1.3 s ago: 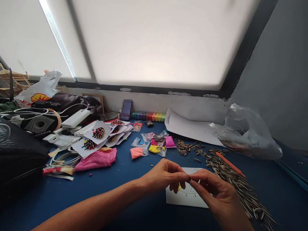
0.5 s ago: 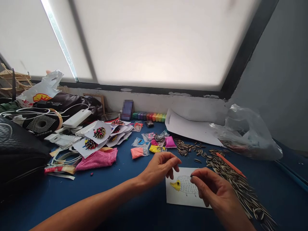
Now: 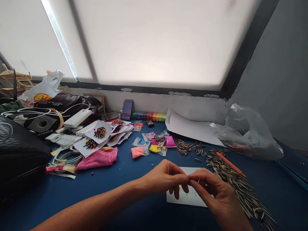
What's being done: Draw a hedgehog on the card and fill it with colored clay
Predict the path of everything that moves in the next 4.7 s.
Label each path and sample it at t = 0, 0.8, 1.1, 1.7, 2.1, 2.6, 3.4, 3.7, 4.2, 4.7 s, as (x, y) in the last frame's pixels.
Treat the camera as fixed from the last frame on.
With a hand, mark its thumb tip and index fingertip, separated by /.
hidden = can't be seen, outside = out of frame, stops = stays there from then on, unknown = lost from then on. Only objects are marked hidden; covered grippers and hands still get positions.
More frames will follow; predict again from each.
small black clay ball: (189, 177) (198, 170) hidden hidden hidden (187, 178) (184, 180) (179, 182) (171, 182) hidden
left hand: (194, 179)/(191, 192) (178, 170)/(185, 169) (172, 163)/(173, 165) (177, 157)/(173, 162) (172, 156)/(168, 160) (175, 158)/(172, 160) (170, 164)/(168, 169) stops
right hand: (189, 180)/(185, 179) (198, 170)/(196, 169) (195, 172)/(193, 182) (191, 171)/(193, 190) (189, 173)/(191, 186) (188, 175)/(187, 183) (185, 181)/(183, 184) (180, 181)/(177, 185) (174, 180)/(171, 184) (173, 179)/(170, 184)

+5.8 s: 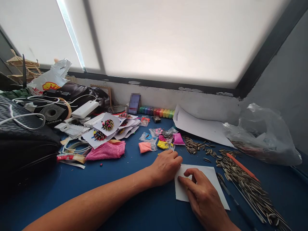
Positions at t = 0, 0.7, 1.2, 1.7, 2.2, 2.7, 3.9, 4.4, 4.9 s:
left hand: (178, 163)/(176, 167) (178, 162)/(176, 166) (181, 163)/(176, 166) (181, 156)/(179, 160) (175, 166)/(179, 169) (177, 167)/(180, 169) (176, 167)/(176, 171) (177, 166)/(177, 171) (187, 165)/(188, 169)
right hand: (189, 182)/(178, 179) (192, 183)/(179, 180) (201, 176)/(192, 168) (197, 180)/(196, 184) (187, 177)/(184, 182) (182, 175)/(181, 181) (181, 172)/(181, 180) (184, 169)/(183, 175) (196, 166)/(195, 171)

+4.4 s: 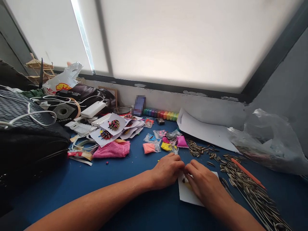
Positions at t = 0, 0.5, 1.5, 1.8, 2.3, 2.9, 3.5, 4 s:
left hand: (180, 169)/(180, 174) (191, 168)/(191, 172) (204, 170)/(196, 177) (203, 167)/(195, 176) (195, 162)/(186, 169) (201, 169)/(192, 177) (205, 174)/(198, 187) (207, 177)/(199, 184)
right hand: (187, 172)/(186, 178) (200, 169)/(199, 174) (197, 170)/(194, 172) (197, 172)/(191, 173) (203, 173)/(201, 185) (200, 173)/(201, 189) (194, 180)/(196, 187) (198, 172)/(198, 180)

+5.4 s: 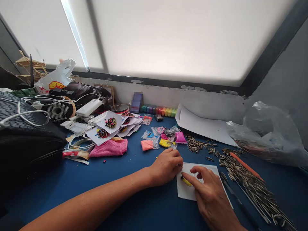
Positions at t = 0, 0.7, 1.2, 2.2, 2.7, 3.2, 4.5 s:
left hand: (181, 165)/(180, 168) (180, 165)/(180, 169) (180, 166)/(179, 169) (180, 165)/(179, 169) (181, 165)/(179, 169) (188, 160)/(189, 162) (180, 161)/(183, 163)
right hand: (197, 184)/(183, 174) (196, 185)/(182, 176) (197, 185)/(181, 176) (196, 185)/(180, 177) (196, 184)/(182, 175) (204, 171)/(197, 165) (202, 188)/(202, 193)

